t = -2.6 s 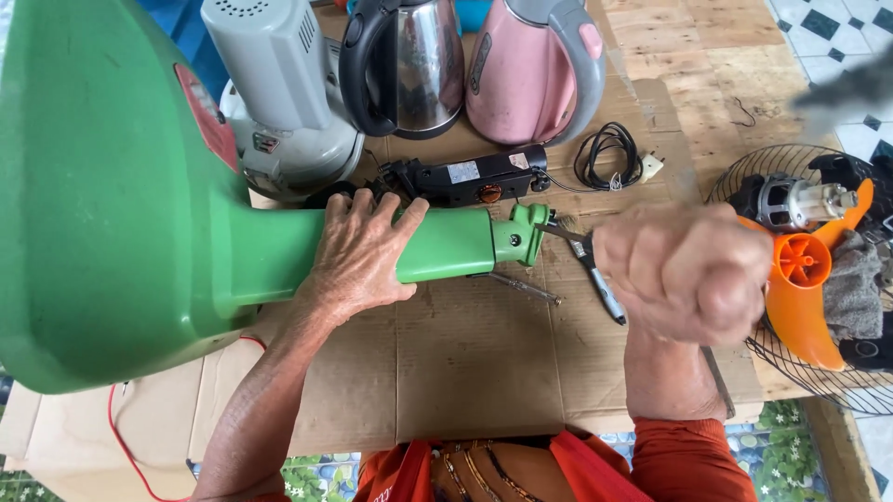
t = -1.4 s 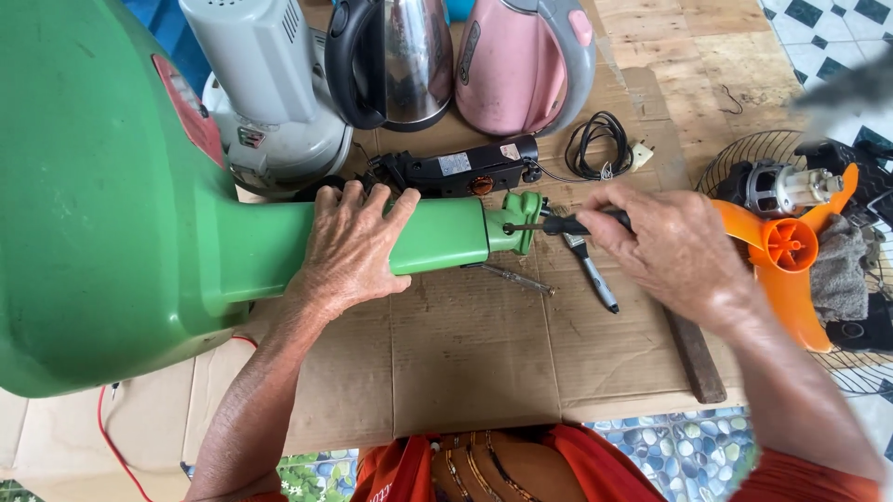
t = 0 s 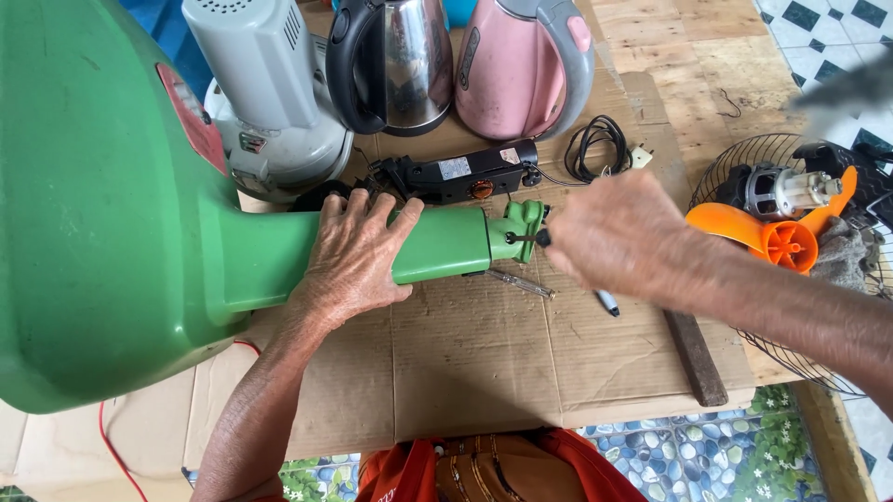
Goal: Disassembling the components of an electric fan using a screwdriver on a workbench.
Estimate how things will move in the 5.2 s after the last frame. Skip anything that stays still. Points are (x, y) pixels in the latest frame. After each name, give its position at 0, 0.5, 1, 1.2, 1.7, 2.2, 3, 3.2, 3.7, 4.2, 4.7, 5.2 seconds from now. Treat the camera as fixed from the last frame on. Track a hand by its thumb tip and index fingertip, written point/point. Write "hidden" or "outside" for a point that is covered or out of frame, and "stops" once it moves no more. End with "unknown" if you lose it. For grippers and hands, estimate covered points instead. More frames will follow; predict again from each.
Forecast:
green fan base and stand: (186, 237) (179, 245) (158, 226) (158, 227) (193, 227) (219, 231) (220, 234) (221, 235) (220, 233) stops
black-handled screwdriver: (544, 238) (555, 243) (603, 235) (595, 258) (551, 176) (567, 201) (553, 245) (553, 245) (524, 242) (541, 271) (548, 268) (544, 246)
left hand: (398, 288)/(413, 206) (397, 283)/(408, 202) (390, 278)/(391, 184) (386, 283)/(386, 185) (406, 281)/(414, 202) (405, 284)/(419, 212) (407, 285)/(419, 211) (408, 284)/(420, 211) (411, 291)/(422, 212) (415, 290)/(424, 208) (411, 286)/(423, 212) (408, 290)/(420, 214)
right hand: (571, 252)/(597, 258) (578, 255)/(586, 243) (617, 253)/(627, 240) (609, 261)/(612, 260) (554, 180)/(563, 177) (584, 212)/(584, 199) (563, 250)/(575, 254) (561, 251)/(572, 251) (538, 254)/(555, 254) (553, 286)/(564, 281) (549, 284)/(569, 281) (569, 260)/(571, 252)

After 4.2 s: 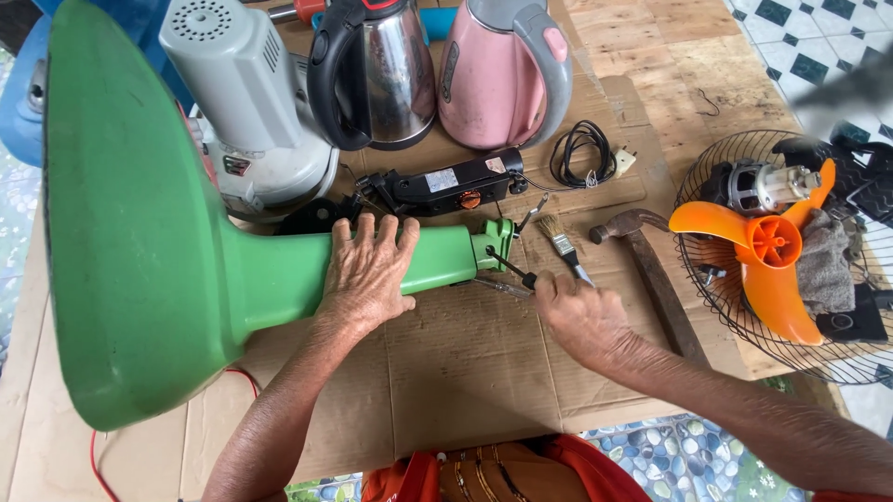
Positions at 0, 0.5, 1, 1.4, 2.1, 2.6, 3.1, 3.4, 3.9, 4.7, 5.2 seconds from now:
black-handled screwdriver: (530, 280) (537, 276) (532, 255) (527, 253) (527, 258) (495, 244) (490, 230) (487, 219) (483, 205) (534, 259) (494, 225)
right hand: (543, 294)/(553, 289) (538, 293)/(558, 289) (557, 268)/(558, 260) (546, 260)/(555, 262) (552, 267)/(553, 268) (472, 202)/(471, 192) (510, 171)/(486, 191) (458, 194)/(444, 204) (470, 121)/(460, 123) (580, 229)/(569, 226) (481, 165)/(470, 151)

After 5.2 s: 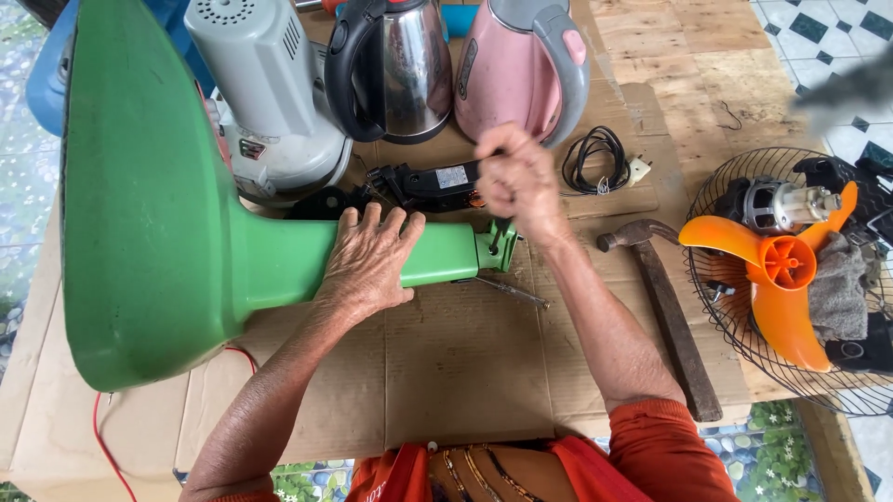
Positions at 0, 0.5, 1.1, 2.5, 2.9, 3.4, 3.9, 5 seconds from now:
black-handled screwdriver: (501, 224) (512, 273) (522, 255) (519, 235) (553, 235) (518, 234) (483, 232) (527, 227)
right hand: (492, 163)/(481, 149) (541, 274)/(531, 272) (560, 222)/(545, 221) (537, 205)/(536, 197) (606, 206)/(609, 200) (488, 244)/(479, 255) (438, 168)/(423, 168) (554, 183)/(553, 183)

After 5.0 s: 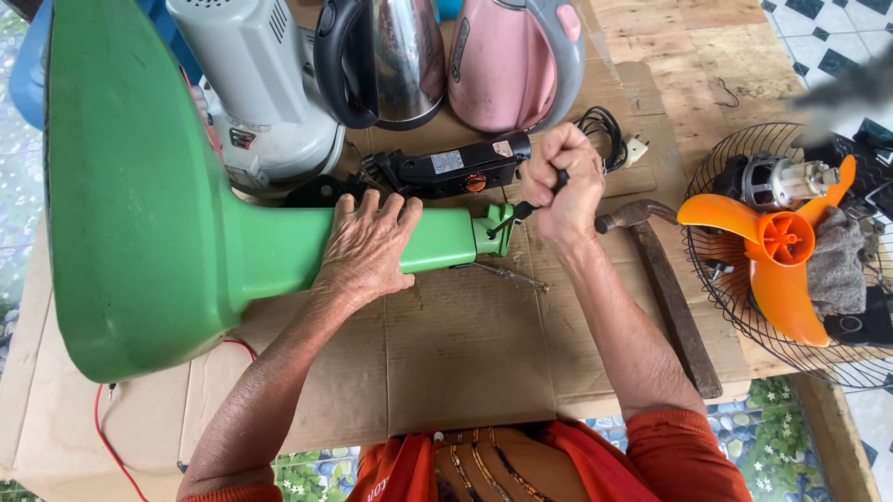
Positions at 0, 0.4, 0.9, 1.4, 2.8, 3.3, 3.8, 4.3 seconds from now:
black-handled screwdriver: (525, 209) (535, 225) (547, 243) (541, 264) hidden (540, 252) (519, 241) (491, 240)
right hand: (552, 164)/(550, 163) (427, 221)/(409, 228) (606, 223)/(576, 226) (553, 269)/(553, 265) (503, 252)/(503, 261) (544, 265)/(552, 265) (541, 253)/(550, 265) (506, 266)/(514, 261)

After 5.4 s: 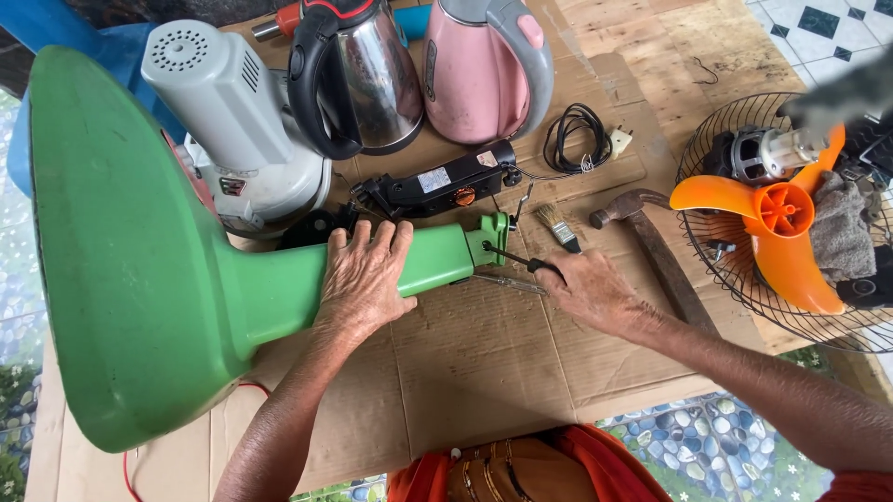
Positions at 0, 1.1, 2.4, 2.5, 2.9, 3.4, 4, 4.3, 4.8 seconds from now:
black-handled screwdriver: (539, 266) hidden (504, 267) (516, 274) (491, 247) (494, 272) (538, 245) (483, 231) (499, 270)
right hand: (538, 271)/(545, 272) (484, 277)/(489, 286) (528, 289)/(528, 288) (538, 289)/(534, 279) (523, 263)/(517, 261) (494, 304)/(500, 296) (545, 255)/(538, 245) (492, 227)/(491, 226) (511, 303)/(510, 305)

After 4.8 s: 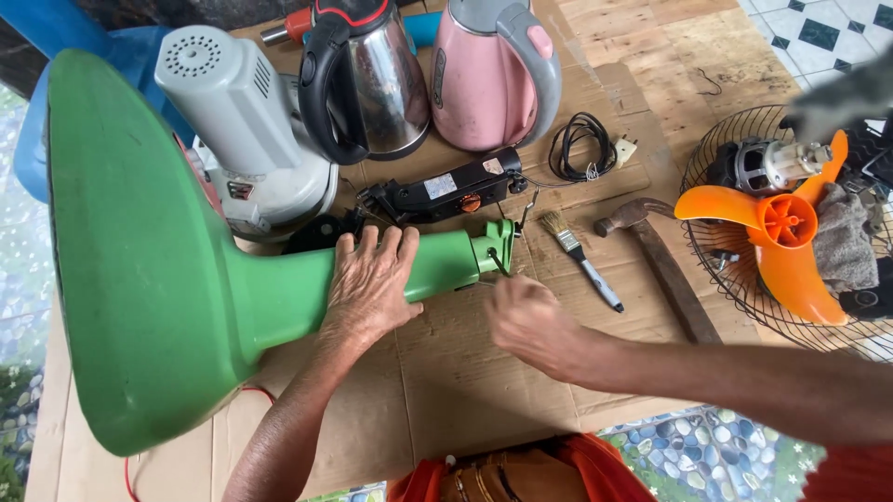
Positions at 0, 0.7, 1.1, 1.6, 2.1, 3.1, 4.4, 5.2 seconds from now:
black-handled screwdriver: (505, 275) (547, 239) (490, 248) (505, 253) (541, 269) (493, 255) (539, 257) (523, 249)
right hand: (517, 308)/(515, 310) (553, 239)/(548, 229) (489, 230)/(492, 232) (516, 274)/(517, 274) (546, 277)/(541, 267) (516, 260)/(499, 246) (543, 252)/(542, 256) (529, 253)/(538, 254)

